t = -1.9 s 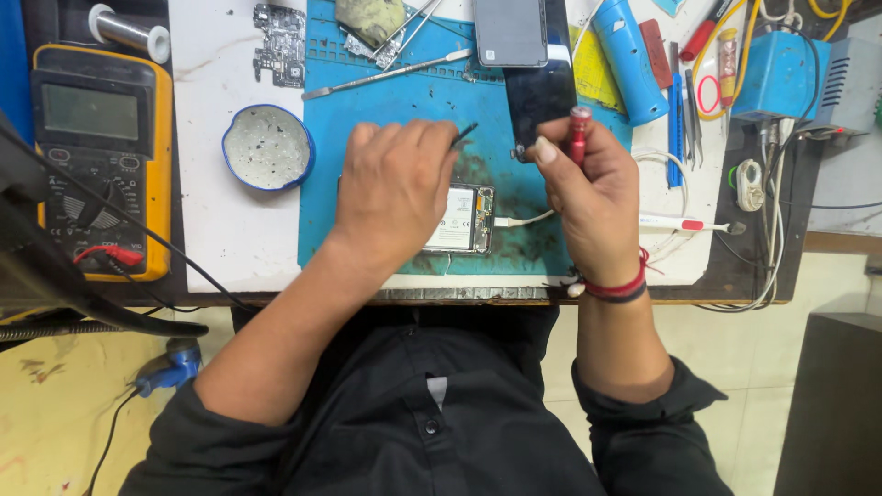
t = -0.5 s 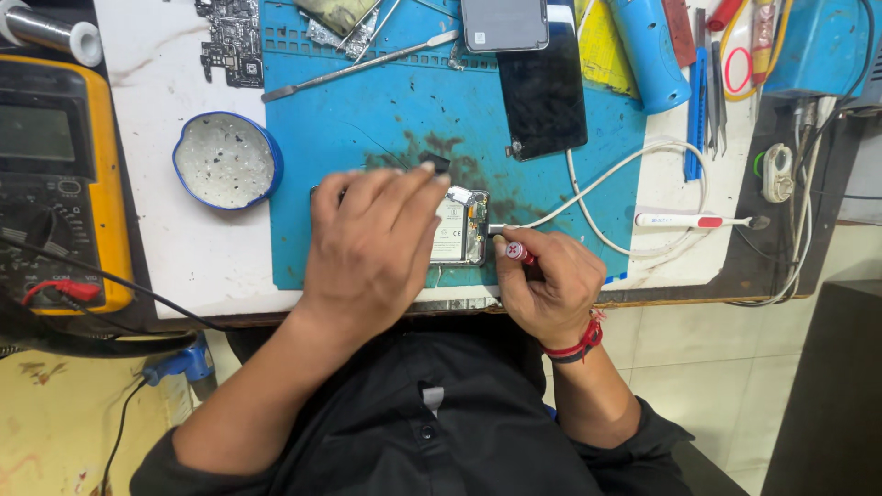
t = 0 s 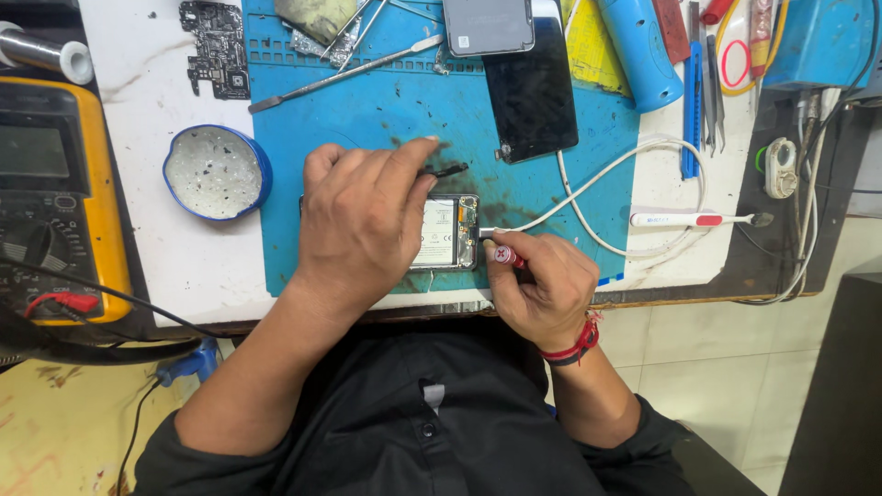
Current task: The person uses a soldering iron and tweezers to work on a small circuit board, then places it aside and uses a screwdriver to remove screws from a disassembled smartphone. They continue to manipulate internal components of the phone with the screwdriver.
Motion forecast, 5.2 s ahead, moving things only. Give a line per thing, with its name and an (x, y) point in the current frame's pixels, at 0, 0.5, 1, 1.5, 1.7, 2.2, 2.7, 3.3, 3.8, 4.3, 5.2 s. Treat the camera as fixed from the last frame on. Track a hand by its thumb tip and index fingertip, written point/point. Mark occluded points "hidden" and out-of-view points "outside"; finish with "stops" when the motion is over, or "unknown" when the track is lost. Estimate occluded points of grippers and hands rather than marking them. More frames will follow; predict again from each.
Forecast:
red precision screwdriver: (510, 258) (508, 256) (511, 253) (527, 258) (528, 257) (535, 257) (531, 254) (480, 293) (478, 297) (478, 303) (565, 310)
small black and silver phone speaker module: (444, 171) (440, 173) (427, 178) stops
left hand: (429, 182)/(431, 144) (428, 186)/(422, 145) (343, 226)/(343, 201) (365, 267)/(324, 213) (360, 275)/(313, 210) (400, 245)/(382, 215) (396, 242)/(392, 223) (324, 242)/(312, 232) (316, 244)/(299, 239) (310, 245)/(294, 240) (417, 274)/(409, 257)
right hand: (493, 241)/(500, 232) (490, 242)/(499, 232) (492, 237)/(501, 228) (505, 238)/(515, 234) (509, 237)/(518, 233) (515, 233)/(523, 229) (513, 232)/(520, 229) (461, 262)/(458, 246) (459, 263)/(459, 251) (459, 266)/(459, 254) (542, 282)/(544, 259)

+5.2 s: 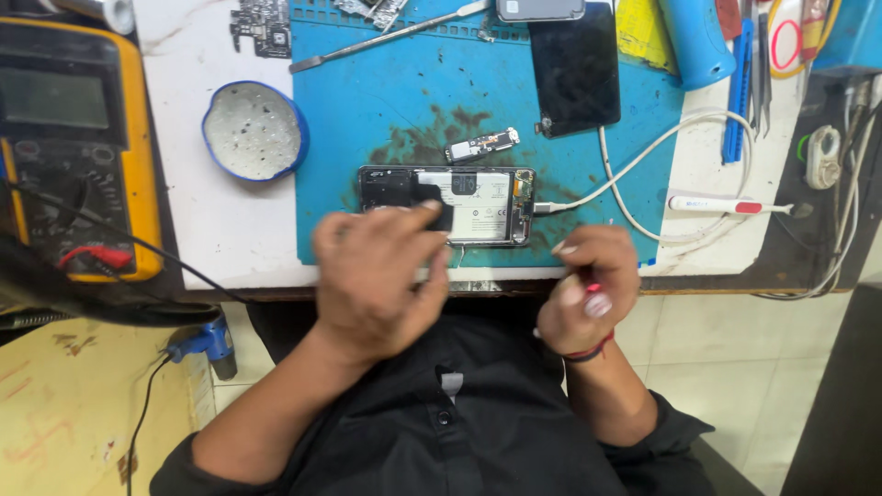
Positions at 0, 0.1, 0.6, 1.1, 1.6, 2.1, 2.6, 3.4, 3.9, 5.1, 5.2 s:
red precision screwdriver: (594, 293) (618, 257) (550, 151) (488, 152) (432, 173) (413, 164) (417, 179) (416, 157) (423, 154) (412, 163) (419, 163)
left hand: (443, 253)/(435, 235) (467, 264)/(463, 231) (410, 251)/(367, 154) (417, 253)/(377, 152) (419, 253)/(375, 152) (417, 242)/(354, 138) (413, 251)/(365, 146) (433, 252)/(394, 138) (436, 254)/(393, 134) (384, 187)/(376, 173) (383, 189)/(375, 174)
right hand: (571, 265)/(574, 242) (587, 237)/(581, 219) (517, 154)/(513, 128) (476, 152)/(539, 106) (414, 189)/(448, 175) (399, 175)/(397, 143) (422, 161)/(406, 130) (421, 154)/(408, 126) (436, 160)/(428, 120) (432, 163)/(431, 139) (436, 166)/(445, 133)

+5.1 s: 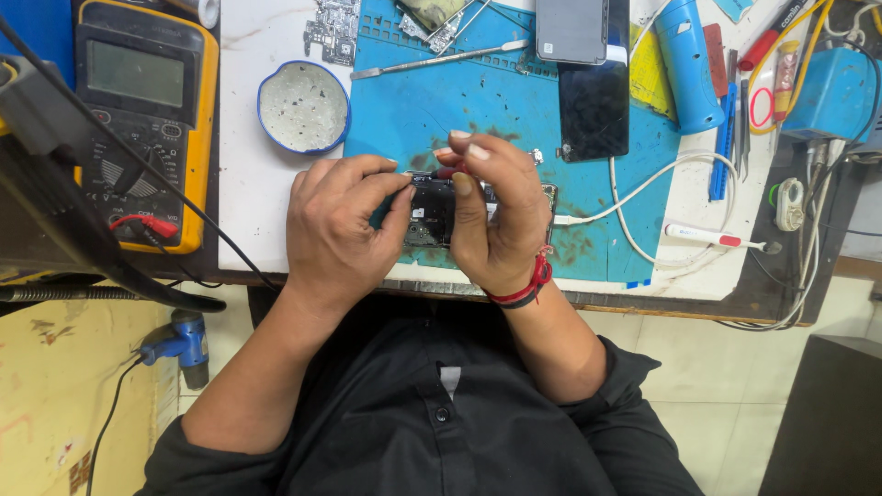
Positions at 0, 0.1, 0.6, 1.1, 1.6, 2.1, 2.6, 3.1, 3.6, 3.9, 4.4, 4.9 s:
red precision screwdriver: (448, 171) (454, 172) (446, 175) (437, 163) (439, 155) (442, 152) (471, 149) (441, 153) hidden hidden hidden (430, 154)
left hand: (410, 194)/(405, 180) (409, 196)/(403, 181) (408, 188)/(405, 176) (401, 169)/(392, 88) (425, 257)/(394, 136) (428, 258)/(394, 134) (428, 252)/(394, 139) (402, 214)/(402, 200) (398, 209)/(398, 197) (385, 155)/(389, 149) (416, 265)/(369, 146) (437, 261)/(380, 132)
right hand: (463, 174)/(470, 150) (467, 176)/(483, 146) (429, 181)/(444, 167) (442, 153)/(432, 129) (447, 152)/(438, 119) (436, 153)/(438, 118) (478, 155)/(509, 111) (452, 155)/(475, 119) (406, 170)/(405, 151) (386, 159)/(374, 131) (413, 162)/(394, 139) (431, 161)/(426, 131)

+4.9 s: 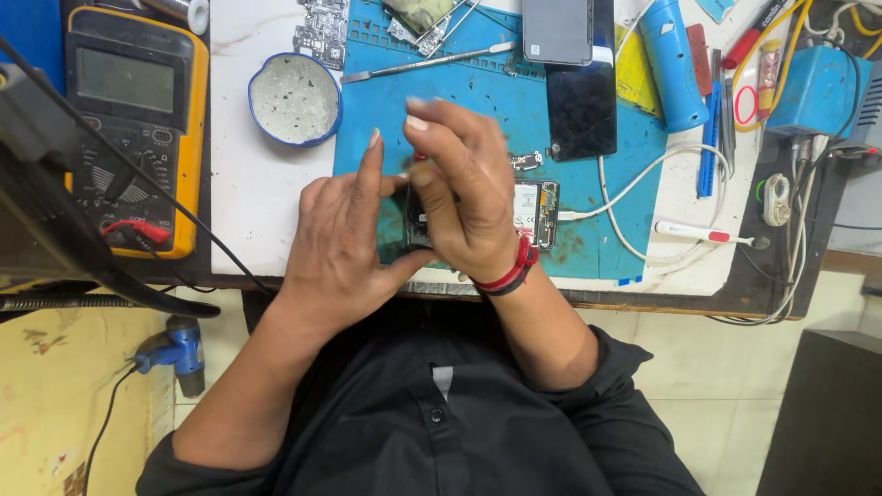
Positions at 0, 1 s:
red precision screwdriver: (420, 156) (433, 142)
left hand: (430, 262)/(371, 135) (429, 251)/(391, 120)
right hand: (422, 163)/(416, 132) (430, 153)/(437, 110)

